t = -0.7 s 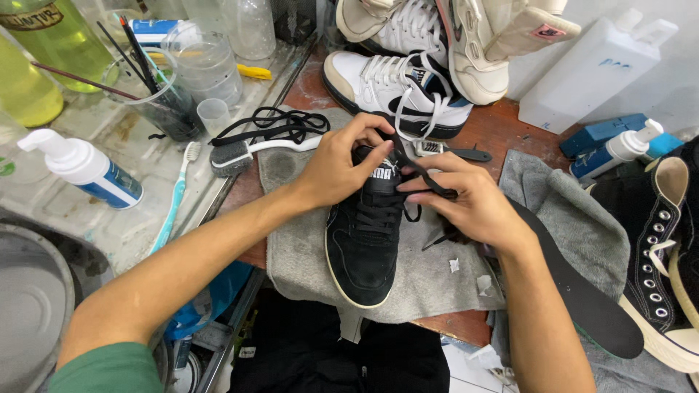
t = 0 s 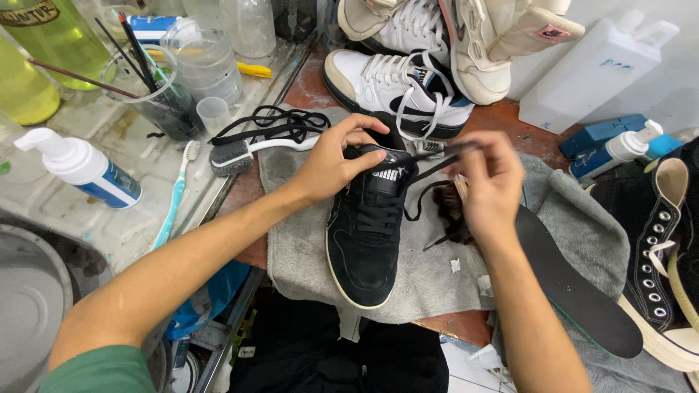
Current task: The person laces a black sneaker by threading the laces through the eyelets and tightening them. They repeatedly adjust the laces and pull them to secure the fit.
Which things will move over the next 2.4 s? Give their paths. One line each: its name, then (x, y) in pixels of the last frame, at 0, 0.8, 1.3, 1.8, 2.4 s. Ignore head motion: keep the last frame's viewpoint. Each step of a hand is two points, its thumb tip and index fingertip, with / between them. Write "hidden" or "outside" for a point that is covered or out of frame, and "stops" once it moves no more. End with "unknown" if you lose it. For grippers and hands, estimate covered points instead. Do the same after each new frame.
black shoelace: (435, 167) (445, 188) (419, 203) (423, 203) (431, 208)
left hand: (383, 156)/(387, 129) (385, 151)/(389, 130) (383, 151)/(388, 133) (385, 153)/(393, 141) (407, 189)/(412, 181)
right hand: (468, 146)/(460, 144) (443, 181)/(460, 170) (402, 207)/(405, 223) (414, 202)/(414, 212) (425, 191)/(416, 175)

